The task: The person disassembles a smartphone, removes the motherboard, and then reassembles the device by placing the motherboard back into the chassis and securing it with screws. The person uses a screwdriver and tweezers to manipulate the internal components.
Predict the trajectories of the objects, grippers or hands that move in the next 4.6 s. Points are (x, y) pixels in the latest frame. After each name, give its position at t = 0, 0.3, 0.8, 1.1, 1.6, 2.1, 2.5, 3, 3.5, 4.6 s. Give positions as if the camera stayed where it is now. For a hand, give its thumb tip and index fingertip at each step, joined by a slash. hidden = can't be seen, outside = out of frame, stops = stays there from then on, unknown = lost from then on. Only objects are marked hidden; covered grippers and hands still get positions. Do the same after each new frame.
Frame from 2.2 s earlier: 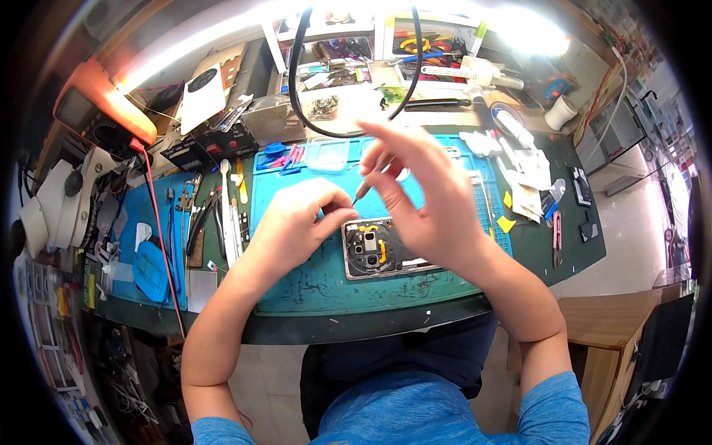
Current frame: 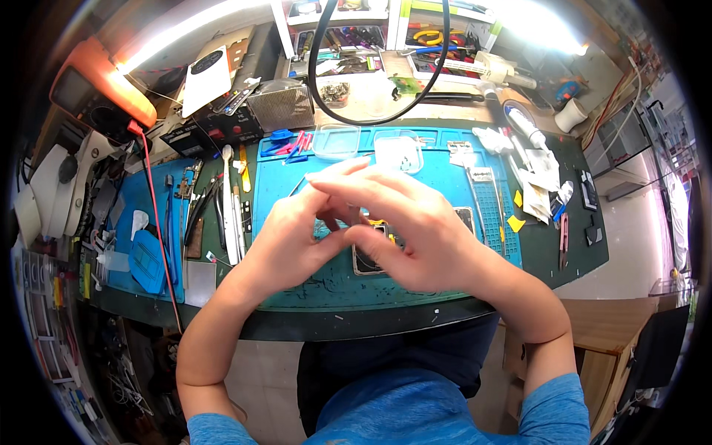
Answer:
opened smartphone chassis: (384, 243) (379, 245) (377, 250) (395, 242) (395, 242) (395, 242) (395, 242) (454, 222) (454, 223) (395, 245)
precision screwdriver: hidden hidden (362, 205) (390, 187) (442, 144) (366, 223) (362, 218) hidden hidden (403, 195)
left hand: (358, 238)/(362, 161) (355, 237)/(361, 161) (358, 244)/(357, 207) (353, 245)/(349, 234) (341, 237)/(341, 229) (383, 165)/(387, 153) (329, 213)/(329, 199) (351, 257)/(358, 198) (359, 255)/(366, 181) (359, 226)/(350, 219)
right hand: (361, 228)/(318, 185) (353, 225)/(317, 174) (365, 215)/(330, 157) (386, 189)/(368, 129) (433, 147)/(439, 83) (365, 237)/(335, 184) (364, 236)/(337, 190) (353, 251)/(320, 219) (358, 238)/(323, 197) (400, 197)/(383, 130)

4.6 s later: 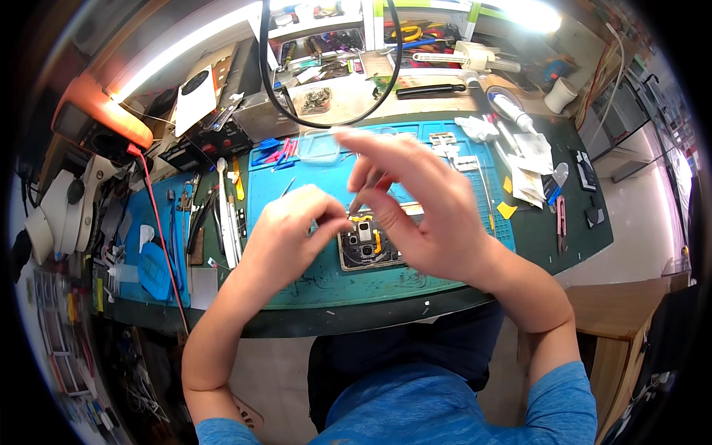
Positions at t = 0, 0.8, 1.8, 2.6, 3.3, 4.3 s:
opened smartphone chassis: (380, 240) (380, 240) (441, 220) (439, 220) (391, 240) (391, 240)
precision screwdriver: (366, 189) (342, 232) hidden (326, 248) (382, 188) hidden
left hand: (343, 224)/(335, 218) (324, 243)/(329, 233) (342, 264)/(334, 208) (342, 267)/(337, 201) (348, 217)/(334, 212) (336, 212)/(352, 178)
right hand: (368, 192)/(334, 131) (344, 245)/(302, 200) (331, 264)/(287, 246) (337, 264)/(290, 225) (380, 197)/(353, 131) (369, 237)/(338, 205)

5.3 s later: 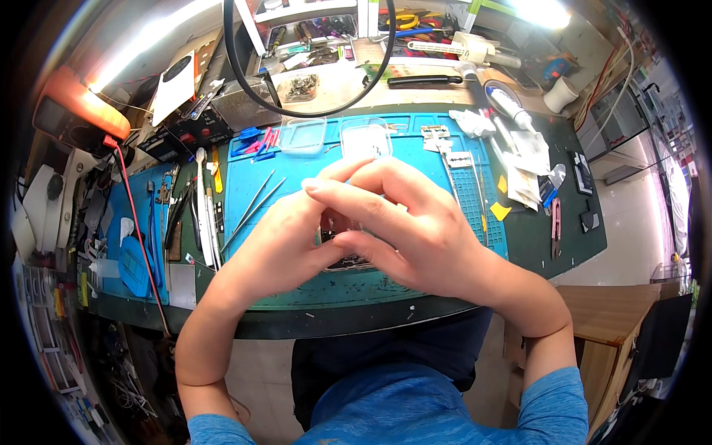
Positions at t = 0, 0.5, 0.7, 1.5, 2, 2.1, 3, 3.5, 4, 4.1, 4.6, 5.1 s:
opened smartphone chassis: (347, 254) (380, 243) (387, 233) (413, 231) (407, 232) (405, 238) (379, 236) (382, 230) (375, 232) stops
precision screwdriver: hidden (385, 199) (422, 165) (490, 187) (509, 194) stops
black motherboard cover with flap: (349, 242) (349, 242) (349, 242) (349, 242) (399, 246) (393, 253) (359, 237) (360, 227) (344, 231) stops
metal tweezers with yellowish grip: (482, 205) hidden hidden hidden (461, 208) (448, 204) (384, 230) (383, 227) (386, 228) stops
left hand: (366, 258)/(364, 161) (358, 245)/(351, 226) (348, 203)/(347, 192) (379, 250)/(411, 207) (354, 234)/(406, 220) (359, 231)/(416, 217) (321, 243)/(334, 236) (332, 243)/(341, 202) (329, 278)/(339, 210) (329, 277)/(340, 211) (331, 278)/(339, 209) (341, 284)/(346, 206)
right hand: (359, 234)/(316, 189) (383, 205)/(350, 150) (427, 161)/(434, 80) (476, 192)/(478, 179) (469, 216)/(460, 199) (459, 218)/(455, 205) (387, 235)/(398, 226) (392, 234)/(401, 231) (395, 237)/(403, 227) (397, 238)/(401, 227) (394, 240)/(403, 227) (391, 237)/(400, 224)

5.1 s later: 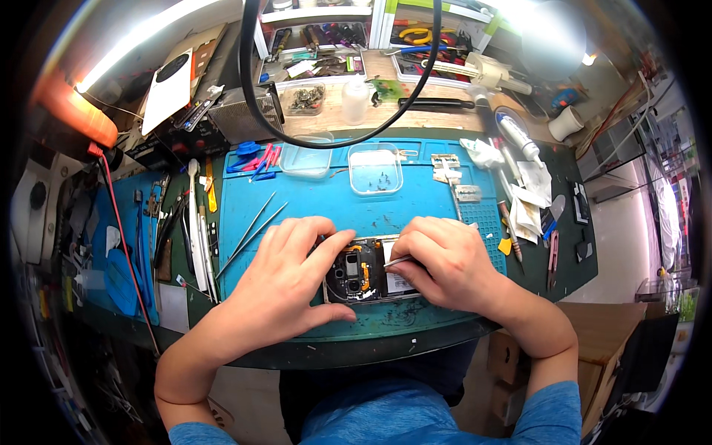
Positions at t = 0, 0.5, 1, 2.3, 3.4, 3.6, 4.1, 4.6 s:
black motherboard cover with flap: (354, 271) (345, 271) (326, 270) (280, 275) (269, 279) (267, 280) (271, 284) (270, 285)
metal tweezers with yellowish grip: (397, 261) (391, 255) (384, 252) (378, 250) (376, 253) (375, 253) (379, 252) (381, 252)
left hand: (341, 315)/(350, 237) (329, 307)/(340, 239) (315, 304)/(329, 236) (307, 316)/(306, 238) (306, 312)/(285, 241) stops
right hand: (395, 270)/(405, 257) (393, 262)/(406, 251) (387, 260)/(401, 247) (391, 252)/(397, 249) (386, 254)/(398, 251) (382, 257)/(397, 250) (393, 254)/(401, 253) (396, 254)/(403, 253)

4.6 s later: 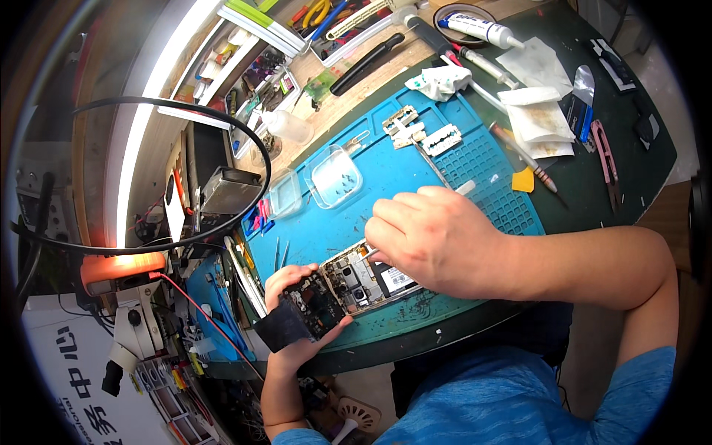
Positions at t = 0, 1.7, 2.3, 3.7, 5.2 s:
black motherboard cover with flap: (303, 310) (288, 304) (290, 304) (289, 295) (278, 287)
metal tweezers with yellowish grip: (370, 254) (386, 247) (386, 247) (391, 168) (428, 167)
left hand: (352, 318)/(299, 276) (344, 329)/(268, 279) (342, 328)/(269, 275) (339, 317)/(266, 266) (322, 317)/(255, 256)
right hand: (390, 248)/(396, 244) (393, 257)/(402, 241) (393, 257)/(401, 241) (405, 177)/(385, 159) (536, 97)/(539, 89)

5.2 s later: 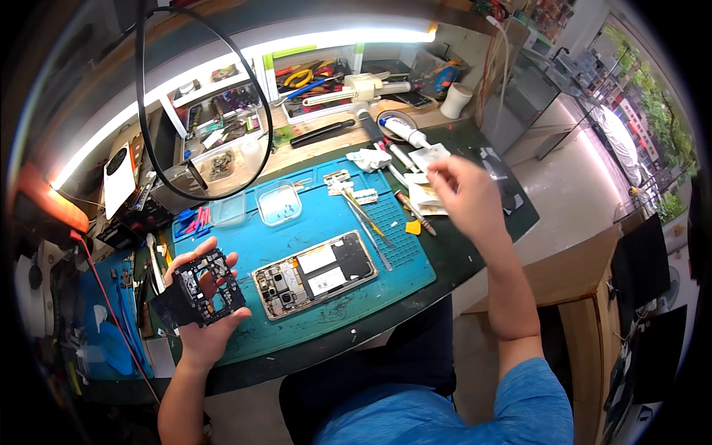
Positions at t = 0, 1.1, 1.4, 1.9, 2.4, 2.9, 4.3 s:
opened smartphone chassis: (315, 275) (315, 275) (315, 275) (315, 275) (315, 275) (309, 277) (295, 286)
black motherboard cover with flap: (202, 289) (209, 287) (268, 222) (318, 140) (311, 147) stops
left hand: (252, 316)/(194, 250) (258, 307)/(200, 247) (259, 298)/(203, 238) (229, 278)/(190, 231) (289, 330)/(248, 252) (283, 324)/(253, 252) (278, 321)/(249, 243)
right hand: (430, 178)/(433, 174) (243, 285)/(237, 282) (303, 207)/(295, 204) (336, 130)/(336, 133) (353, 200)/(352, 186) (362, 206)/(360, 186) (298, 264)/(306, 261)

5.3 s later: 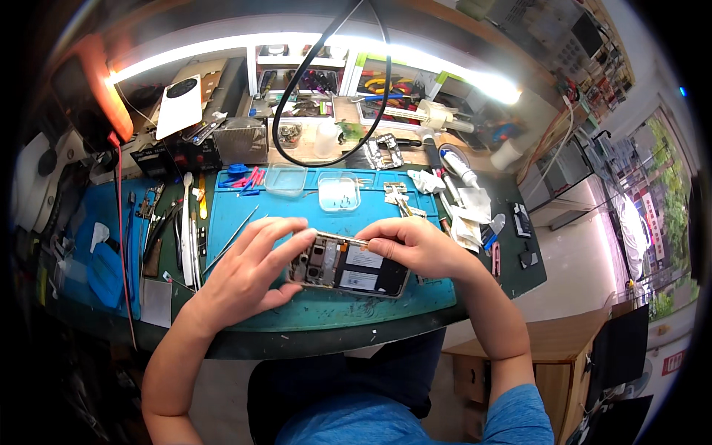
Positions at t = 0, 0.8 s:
opened smartphone chassis: (347, 265) (309, 275)
left hand: (293, 286)/(305, 218) (284, 262)/(299, 241)
right hand: (368, 248)/(357, 244) (406, 219)/(414, 202)

